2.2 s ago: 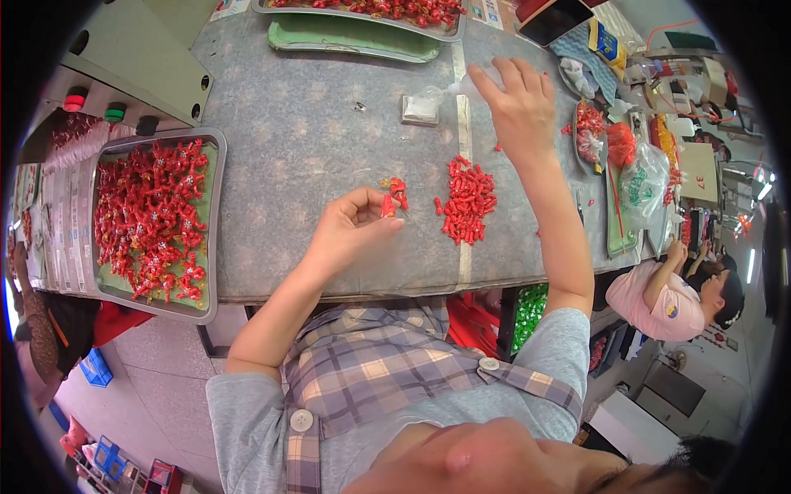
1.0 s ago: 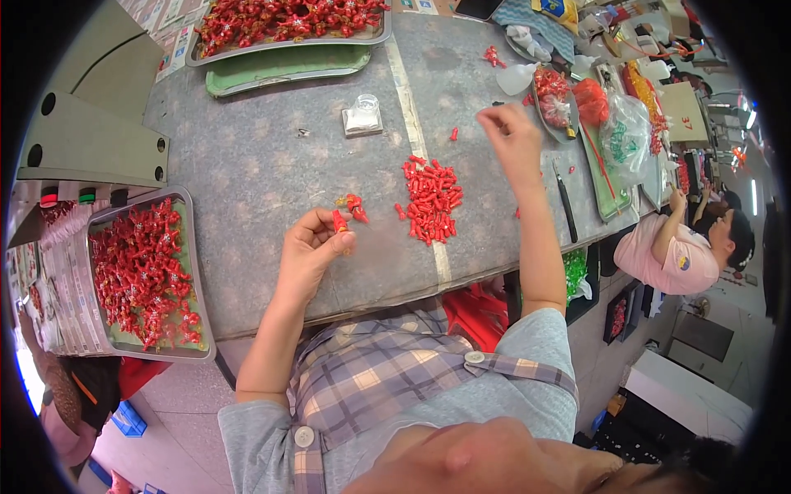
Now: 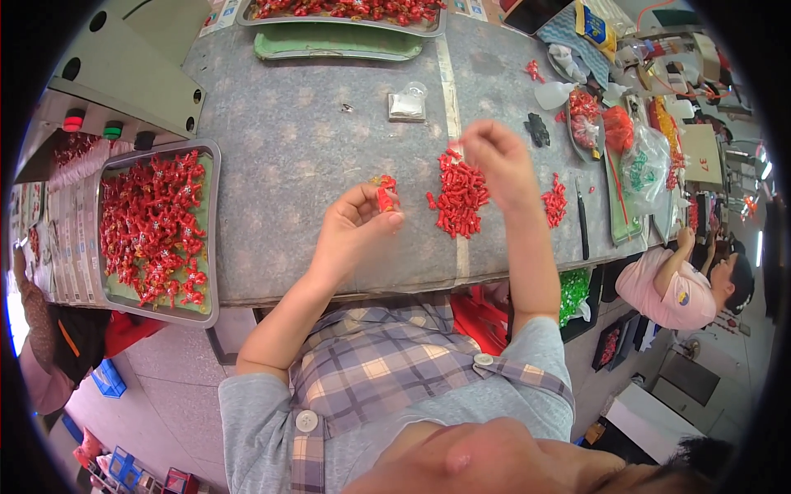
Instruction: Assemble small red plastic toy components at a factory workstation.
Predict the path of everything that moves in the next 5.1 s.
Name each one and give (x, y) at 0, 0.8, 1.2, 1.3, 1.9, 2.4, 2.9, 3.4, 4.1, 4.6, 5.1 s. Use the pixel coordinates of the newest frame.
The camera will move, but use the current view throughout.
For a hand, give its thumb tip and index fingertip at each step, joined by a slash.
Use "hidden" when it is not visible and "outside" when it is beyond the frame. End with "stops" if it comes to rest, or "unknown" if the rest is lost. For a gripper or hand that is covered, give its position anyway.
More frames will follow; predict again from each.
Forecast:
red toy figure with gold trim: (386, 201) (363, 199) (364, 199) (367, 201) (399, 230) (402, 232) (399, 230) (400, 234) (397, 241) (385, 253) (383, 260)
small red toy limb: (459, 144) (427, 83) (421, 91) (426, 91) (415, 227) (416, 229) (415, 232) (416, 236) (411, 243) (400, 255) (396, 260)
left hand: (399, 216)/(391, 203) (375, 208)/(368, 197) (375, 208)/(372, 195) (379, 212)/(382, 193) (405, 241)/(409, 220) (406, 245)/(407, 227) (409, 241)/(407, 223) (408, 243)/(405, 221) (399, 256)/(403, 228) (384, 262)/(383, 250) (379, 269)/(378, 257)
right hand: (467, 139)/(461, 137) (431, 76)/(432, 79) (427, 86)/(426, 87) (435, 87)/(433, 87) (428, 224)/(423, 219) (424, 231)/(419, 223) (423, 236)/(424, 224) (422, 244)/(422, 232) (417, 248)/(419, 238) (403, 260)/(411, 254) (399, 264)/(408, 259)

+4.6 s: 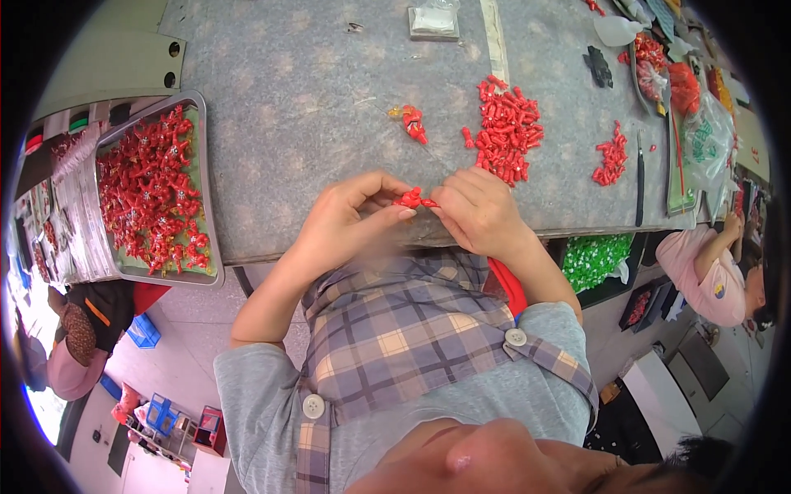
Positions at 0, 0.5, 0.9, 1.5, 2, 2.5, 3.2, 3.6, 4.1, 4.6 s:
red toy figure with gold trim: (410, 199) (408, 206) (407, 210) (408, 212) (408, 214) (412, 220) (420, 243) (416, 240) (410, 223) (408, 218)
small red toy limb: (428, 203) (423, 208) (420, 213) (418, 209) (418, 211) (421, 224) (429, 246) (426, 243) (422, 224) (419, 213)
left hand: (408, 211)/(408, 195) (402, 218)/(402, 201) (401, 215)/(401, 208) (411, 204)/(404, 212) (410, 212)/(406, 214) (411, 224)/(409, 224) (416, 253)/(411, 239) (412, 250)/(409, 235) (410, 226)/(406, 227) (410, 213)/(406, 217)
right hand: (432, 208)/(441, 201) (427, 212)/(438, 207) (424, 216)/(435, 212) (425, 213)/(432, 211) (425, 215)/(436, 214) (429, 228)/(436, 223) (434, 243)/(441, 241) (432, 241)/(438, 234) (432, 228)/(433, 221) (426, 219)/(435, 214)

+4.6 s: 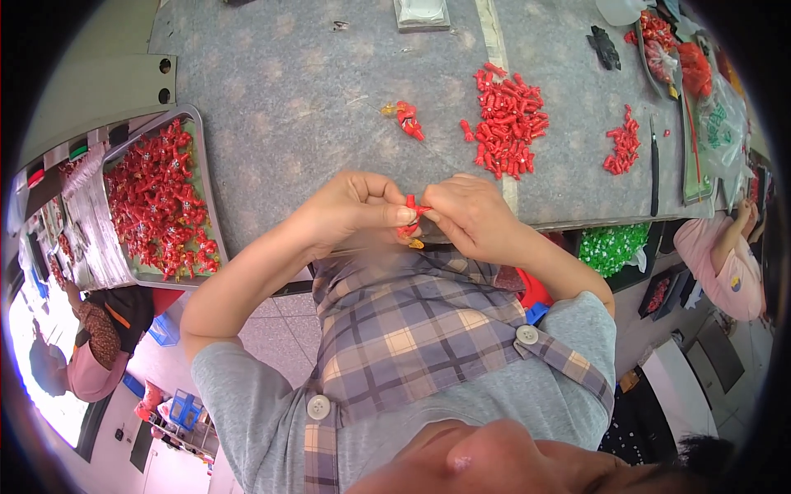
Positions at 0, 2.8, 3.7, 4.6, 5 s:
red toy figure with gold trim: (410, 216) (416, 221) (423, 210) (392, 174) (416, 166)
small red toy limb: (423, 210) hidden (427, 224) (376, 163) (400, 156)
small red toy limb: hidden hidden hidden (624, 142) (600, 123)
left hand: (412, 211)/(409, 215) (411, 230)/(413, 222) (422, 220)/(430, 183) (401, 187)/(415, 169) (426, 182)/(436, 156)

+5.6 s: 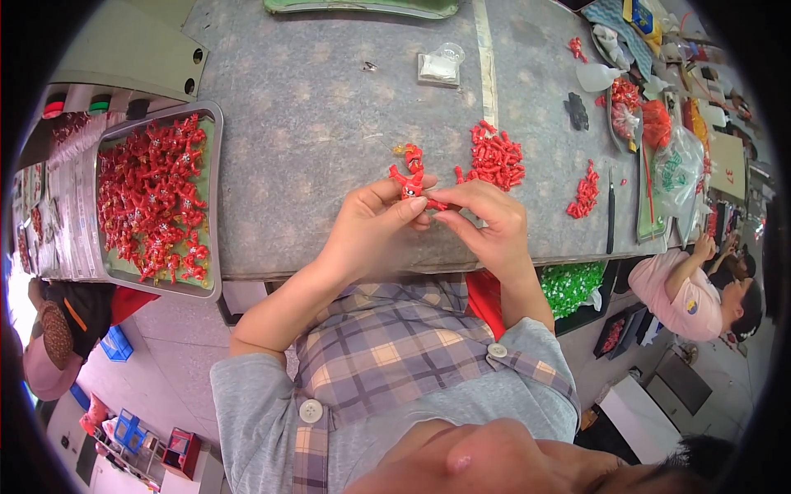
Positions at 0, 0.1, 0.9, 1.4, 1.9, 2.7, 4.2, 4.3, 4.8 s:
red toy figure with gold trim: (412, 186) (412, 185) (383, 162) (379, 162) (398, 190) (403, 211) (404, 241) stops
small red toy limb: (395, 174) (395, 173) (366, 155) (361, 152) (375, 185) (384, 214) (391, 243) stops
small red toy limb: (438, 205) (435, 204) (462, 54) (460, 59) (426, 189) (428, 214) (417, 245) stops
left hand: (422, 198)/(432, 177) (421, 195)/(432, 178) (386, 171)/(404, 164) (383, 169)/(390, 154) (402, 201)/(396, 178) (406, 227)/(404, 205) (404, 247)/(402, 233) (404, 250)/(403, 233) (403, 255)/(402, 238)
right hand: (438, 213)/(438, 192) (439, 213)/(437, 191) (480, 62)/(470, 51) (473, 67)/(468, 58) (427, 198)/(428, 180) (425, 223)/(428, 202) (414, 253)/(426, 238) (414, 253)/(426, 240) (417, 256)/(428, 248)

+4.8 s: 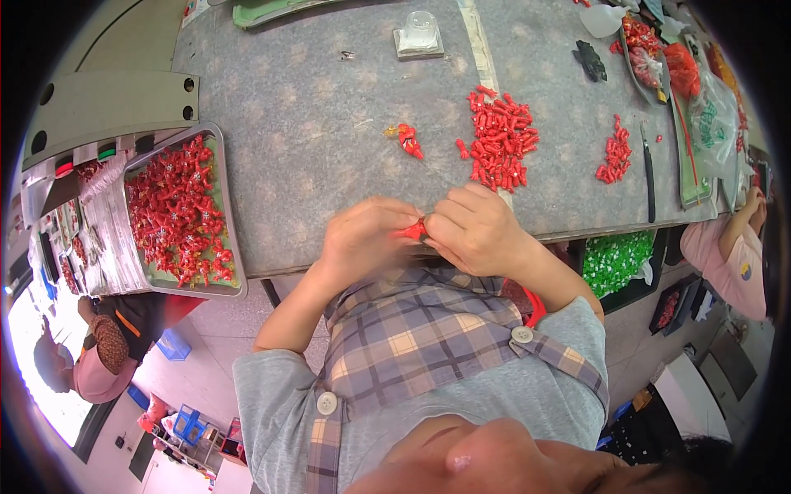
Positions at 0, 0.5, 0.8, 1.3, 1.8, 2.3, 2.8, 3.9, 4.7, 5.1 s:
red toy figure with gold trim: (414, 231) (410, 226) (411, 225) (413, 222) (413, 221) (414, 222) (415, 221) (415, 240) (408, 230) (148, 273)
small red toy limb: (399, 233) (395, 225) (396, 222) (397, 218) (397, 218) (398, 217) (399, 217) (402, 241) (391, 229) hidden
left hand: (417, 239)/(410, 222) (411, 238)/(408, 221) (412, 236)/(410, 222) (413, 233)/(412, 219) (413, 230)/(413, 219) (413, 231)/(412, 217) (415, 231)/(414, 217) (416, 240)/(416, 227) (404, 241)/(402, 221) (157, 267)/(147, 263)
right hand: (431, 238)/(440, 230) (422, 239)/(436, 230) (423, 238)/(437, 229) (422, 236)/(438, 228) (422, 237)/(438, 229) (423, 238)/(441, 229) (423, 238)/(443, 229) (429, 247)/(444, 236) (428, 252)/(445, 224) (436, 215)/(458, 184)

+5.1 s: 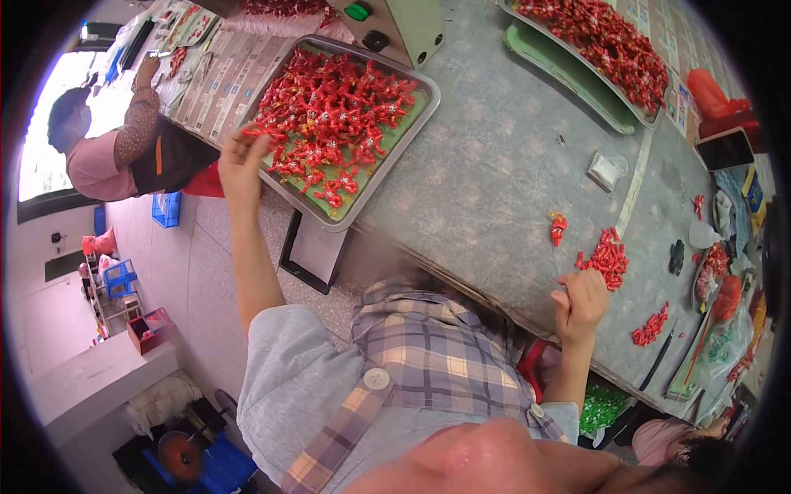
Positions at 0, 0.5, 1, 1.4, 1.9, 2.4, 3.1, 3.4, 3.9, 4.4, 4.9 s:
red toy figure with gold trim: (557, 227) (557, 227) (555, 230) (528, 239) (541, 242) (544, 249) (560, 225) (548, 217) (545, 219) (554, 249) (542, 260)
small red toy limb: (580, 259) (580, 259) (580, 259) (580, 259) (563, 265) (550, 272) (631, 178) (623, 168) (625, 179) (567, 254) (554, 270)
left hand: (266, 135)/(259, 123) (242, 124)/(237, 116) (456, 179)/(470, 163) (522, 252)/(529, 248) (541, 253)/(545, 237) (546, 261)/(546, 247) (561, 229)/(564, 225) (547, 218)/(555, 216) (541, 217)/(554, 214) (547, 253)/(553, 248) (535, 269)/(542, 256)
right hand: (546, 290)/(563, 280) (555, 277)/(571, 277) (548, 242)/(561, 223) (579, 270)/(595, 258) (560, 270)/(569, 265) (544, 281)/(556, 266) (633, 181)/(635, 178) (628, 166)/(634, 162) (631, 186)/(633, 183) (564, 260)/(571, 253) (551, 276)/(561, 271)

